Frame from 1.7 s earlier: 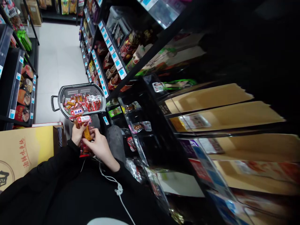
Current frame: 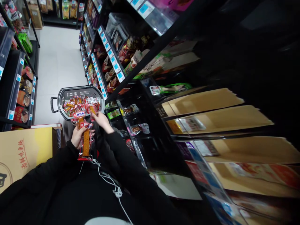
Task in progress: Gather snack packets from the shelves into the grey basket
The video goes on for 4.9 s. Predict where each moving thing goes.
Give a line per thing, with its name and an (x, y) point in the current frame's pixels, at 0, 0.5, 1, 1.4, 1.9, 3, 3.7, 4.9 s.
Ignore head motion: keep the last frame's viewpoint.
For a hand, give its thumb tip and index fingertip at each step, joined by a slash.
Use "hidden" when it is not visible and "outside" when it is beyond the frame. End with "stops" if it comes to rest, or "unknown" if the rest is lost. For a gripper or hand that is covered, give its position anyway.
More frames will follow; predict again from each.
bunch of red-edged snack packets: (84, 137) (79, 129) (80, 128) (83, 130) (83, 130) (87, 138) (85, 138) (90, 131)
orange stick snack packet: (86, 142) (85, 136) (97, 128) (118, 131) (108, 127) hidden hidden hidden
brown stick snack packet: hidden hidden hidden hidden hidden (103, 123) (128, 130) hidden
left hand: (89, 126)/(86, 124) (83, 122)/(79, 122) (85, 123)/(82, 121) (87, 124)/(85, 123) (87, 125)/(85, 123) (91, 127)/(93, 128) (88, 124)/(90, 127) (87, 124)/(90, 122)
right hand: (95, 118)/(97, 120) (84, 139)/(88, 134) (94, 133)/(100, 126) (120, 128)/(108, 129) (104, 128)/(109, 125) (107, 116)/(107, 120) (122, 117)/(117, 121) (88, 133)/(89, 131)

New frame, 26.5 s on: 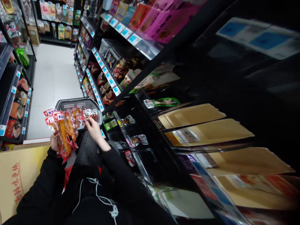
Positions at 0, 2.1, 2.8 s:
sesame stick snack packet: hidden (109, 129) (104, 125)
right hand: (85, 121)/(84, 122) (113, 125)/(100, 130) (100, 131)/(107, 122)

